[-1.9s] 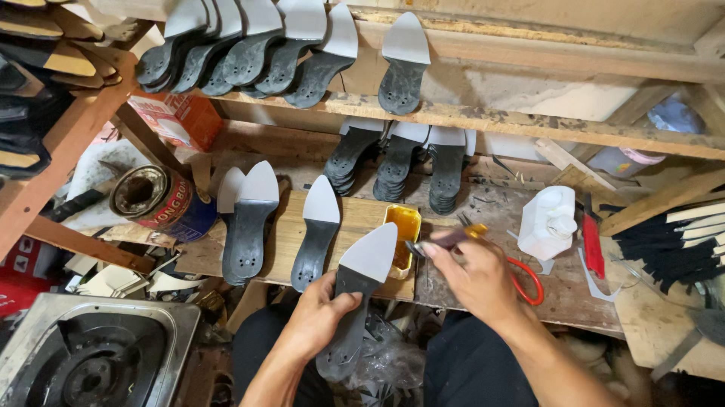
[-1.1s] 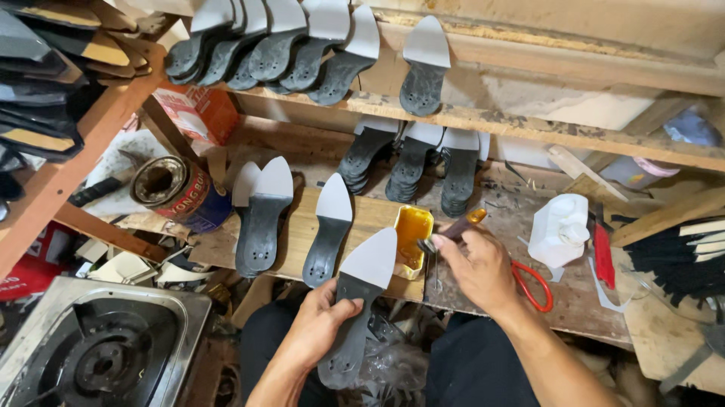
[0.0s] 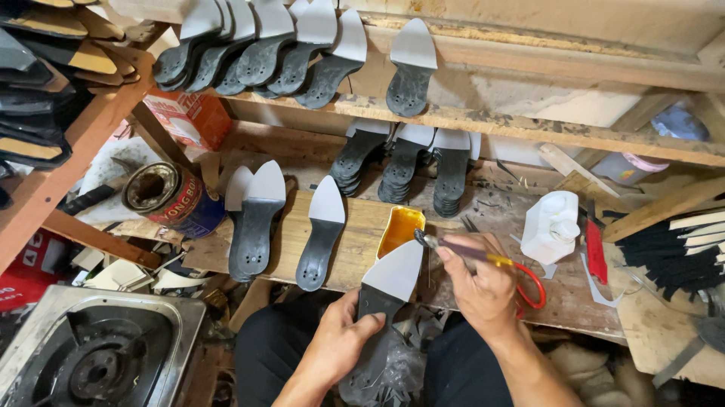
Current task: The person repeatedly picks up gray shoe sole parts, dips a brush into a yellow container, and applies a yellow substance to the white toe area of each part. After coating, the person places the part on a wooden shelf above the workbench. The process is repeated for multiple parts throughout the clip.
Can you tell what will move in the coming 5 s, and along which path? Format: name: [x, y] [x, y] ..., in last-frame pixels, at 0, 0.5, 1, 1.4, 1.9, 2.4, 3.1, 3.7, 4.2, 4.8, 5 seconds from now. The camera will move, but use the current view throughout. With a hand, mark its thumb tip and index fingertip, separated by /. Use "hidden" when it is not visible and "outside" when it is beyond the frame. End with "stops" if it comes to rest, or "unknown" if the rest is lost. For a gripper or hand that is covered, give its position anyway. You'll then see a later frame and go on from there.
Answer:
brush with maroon and yellow handle: [461, 250] [442, 277] [435, 275] [434, 302] [423, 305] [518, 107] [494, 78] [427, 225] [437, 228] [408, 277] [403, 280]
gray sole with white toe: [378, 313] [377, 309] [378, 315] [373, 306] [377, 271] [466, 85] [451, 78] [450, 86] stops
gray sole with white toe: [323, 233] [323, 233] [323, 233] [323, 233] [323, 233] [325, 229] [327, 230] [325, 280] [345, 300] [384, 308] [385, 308]
left hand: [383, 317]/[389, 301] [382, 311]/[387, 297] [383, 318]/[390, 299] [376, 308]/[382, 294] [379, 281]/[381, 264] [340, 260]/[323, 233] [336, 256]/[323, 233] [340, 285]/[336, 270] [347, 299]/[353, 287] [388, 310]/[394, 299] [388, 310]/[390, 306]
right hand: [444, 248]/[450, 239] [422, 280]/[429, 267] [419, 280]/[421, 272] [421, 310]/[425, 296] [403, 332]/[421, 279] [485, 137]/[519, 81] [471, 98]/[486, 59] [417, 237]/[416, 231] [427, 240]/[430, 240] [398, 290]/[402, 279] [398, 294]/[399, 287]

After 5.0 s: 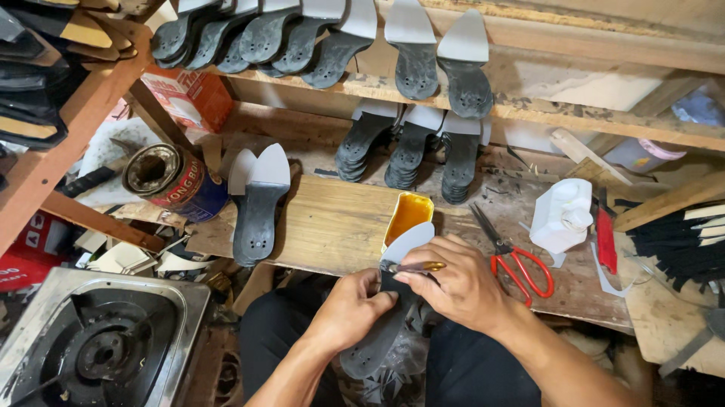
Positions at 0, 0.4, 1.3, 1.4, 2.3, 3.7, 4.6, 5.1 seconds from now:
brush with maroon and yellow handle: [410, 268] [466, 255] [477, 253] [469, 255] [427, 292] [584, 57] [455, 211] [422, 222]
gray sole with white toe: [391, 295] [392, 300] [397, 308] [397, 306] [399, 302] [527, 57] [517, 60] [517, 60]
gray sole with white toe: [264, 199] [264, 199] [264, 199] [264, 199] [264, 199] [264, 199] [265, 199] [256, 183]
left hand: [393, 297]/[395, 293] [394, 301]/[401, 293] [399, 310]/[404, 303] [399, 307]/[407, 297] [399, 305]/[404, 294] [345, 237]/[338, 225] [281, 221]/[264, 202] [269, 226]/[234, 204]
right hand: [405, 282]/[406, 275] [450, 266]/[449, 256] [450, 262]/[453, 250] [451, 263]/[456, 255] [415, 299]/[421, 289] [544, 87]/[584, 37] [442, 223]/[435, 213] [414, 232]/[418, 231]

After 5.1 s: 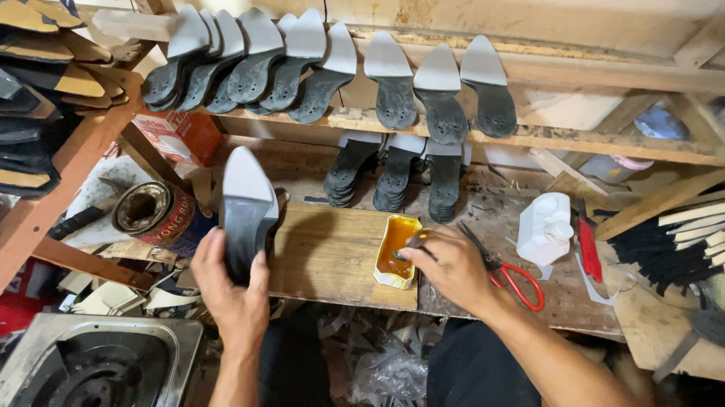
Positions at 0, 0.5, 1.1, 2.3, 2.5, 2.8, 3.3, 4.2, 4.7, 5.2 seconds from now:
brush with maroon and yellow handle: [412, 243] [441, 251] [404, 301] [469, 278] [448, 316] [480, 282] [471, 317] [605, 89] [585, 102] [425, 237]
gray sole with white toe: [247, 215] [345, 311] [385, 337] [393, 340] [394, 334] [397, 337] [373, 291] [542, 81] [534, 87] [534, 87]
left hand: [261, 257]/[226, 236] [345, 307]/[347, 290] [390, 335]/[395, 313] [396, 339]/[403, 315] [396, 333]/[403, 311] [394, 337]/[403, 312] [374, 292]/[374, 272] [324, 268]/[321, 254] [308, 259]/[302, 249] [260, 254]/[251, 235]
right hand: [405, 253]/[410, 252] [433, 253]/[431, 261] [396, 315]/[398, 304] [451, 280]/[452, 268] [430, 320]/[433, 310] [456, 284]/[461, 274] [454, 319]/[456, 298] [571, 111]/[601, 70] [571, 112]/[576, 88] [415, 246]/[416, 242]

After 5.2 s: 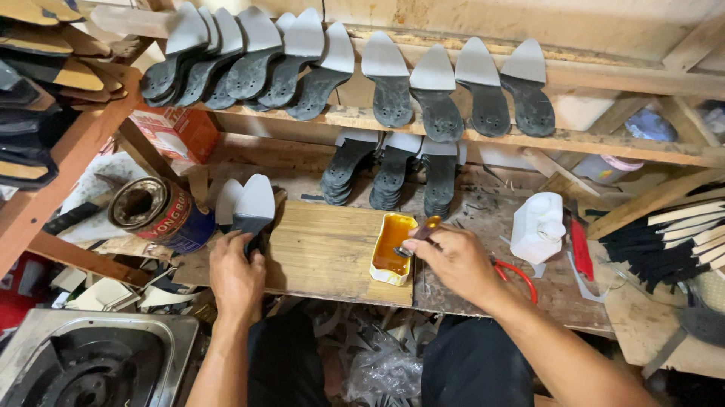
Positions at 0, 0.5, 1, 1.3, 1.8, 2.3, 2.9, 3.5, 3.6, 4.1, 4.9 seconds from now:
brush with maroon and yellow handle: [420, 235] [425, 242] [440, 256] [409, 283] [450, 288] [434, 285] [479, 271] [448, 308] [450, 295] [640, 147] [560, 193]
gray sole with white toe: [252, 228] [295, 271] [369, 314] [385, 318] [374, 312] [387, 319] [392, 322] [380, 261] [380, 258] [560, 105] [577, 95]
left hand: [256, 251]/[248, 232] [310, 288]/[302, 273] [370, 322]/[373, 290] [388, 330]/[392, 299] [377, 323]/[381, 292] [388, 334]/[391, 302] [386, 333]/[393, 299] [387, 294]/[377, 260] [388, 290]/[381, 257] [323, 262]/[310, 241] [261, 254]/[245, 236]
right hand: [410, 244]/[411, 240] [417, 253]/[415, 252] [425, 274]/[422, 263] [400, 295]/[404, 282] [440, 300]/[439, 291] [419, 294]/[419, 286] [451, 276]/[456, 264] [428, 325]/[434, 288] [429, 320]/[438, 278] [597, 162]/[641, 125] [531, 193]/[528, 180]

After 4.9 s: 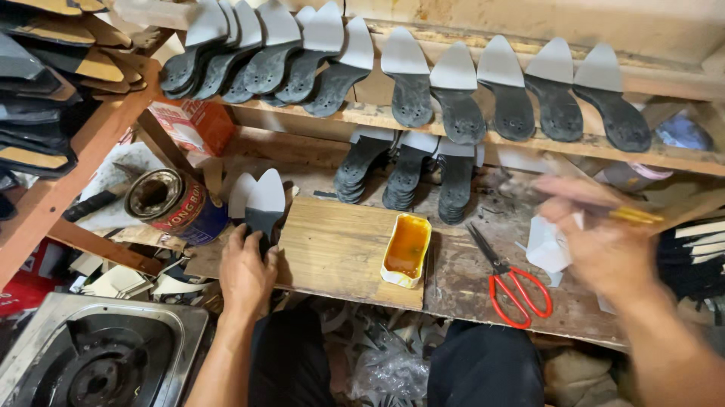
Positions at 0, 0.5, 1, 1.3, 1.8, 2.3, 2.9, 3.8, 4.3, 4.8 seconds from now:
brush with maroon and yellow handle: [583, 201] [419, 240] [443, 268] [446, 276] [428, 311] [450, 295] [477, 295] [439, 343] [468, 311] [715, 137]
gray sole with white toe: [262, 223] [242, 251] [347, 306] [384, 316] [385, 319] [396, 326] [396, 329] [392, 266] [417, 242] [674, 94]
left hand: [272, 249]/[257, 230] [271, 271]/[246, 252] [349, 312]/[354, 293] [385, 331]/[393, 305] [389, 330]/[396, 307] [397, 334]/[404, 309] [397, 337]/[405, 312] [400, 300]/[398, 273] [397, 287]/[393, 248] [270, 252]/[254, 231]
right hand: [552, 200]/[550, 186] [410, 252]/[415, 248] [438, 280]/[439, 273] [427, 291]/[425, 283] [419, 322]/[423, 311] [431, 293]/[436, 283] [447, 294]/[453, 284] [428, 342]/[431, 323] [443, 314]/[464, 285] [667, 146]/[710, 128]

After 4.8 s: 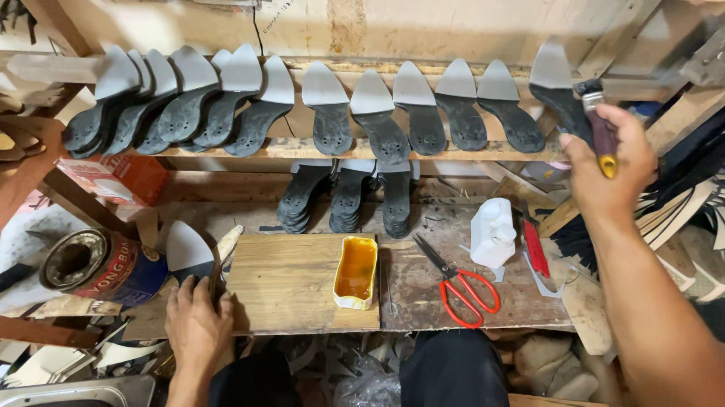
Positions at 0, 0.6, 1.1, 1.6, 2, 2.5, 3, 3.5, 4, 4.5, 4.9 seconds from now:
brush with maroon and yellow handle: [599, 129] [557, 188] [369, 262] [386, 261] [400, 271] [376, 318] [393, 302] [398, 314] [403, 321] [423, 312] [391, 318]
gray sole with white toe: [560, 97] [547, 110] stops
gray sole with white toe: [193, 275] [178, 287] [288, 342] [310, 348] [336, 339] [345, 334] [355, 344] [349, 341] [343, 341] [324, 320] [334, 282]
left hand: [224, 296]/[204, 277] [219, 312]/[166, 297] [304, 352]/[303, 338] [324, 358]/[327, 326] [345, 353]/[351, 327] [353, 355]/[360, 332] [364, 362]/[369, 335] [357, 360]/[364, 335] [352, 356]/[358, 336] [339, 335]/[337, 311] [359, 308]/[352, 301]
right hand: [566, 140]/[594, 122] [521, 187]/[531, 173] [363, 272]/[367, 267] [376, 274]/[377, 267] [390, 292]/[387, 288] [371, 333]/[372, 320] [375, 309]/[378, 295] [385, 320]/[385, 306] [389, 330]/[388, 313] [404, 319]/[401, 299] [374, 351]/[379, 296]

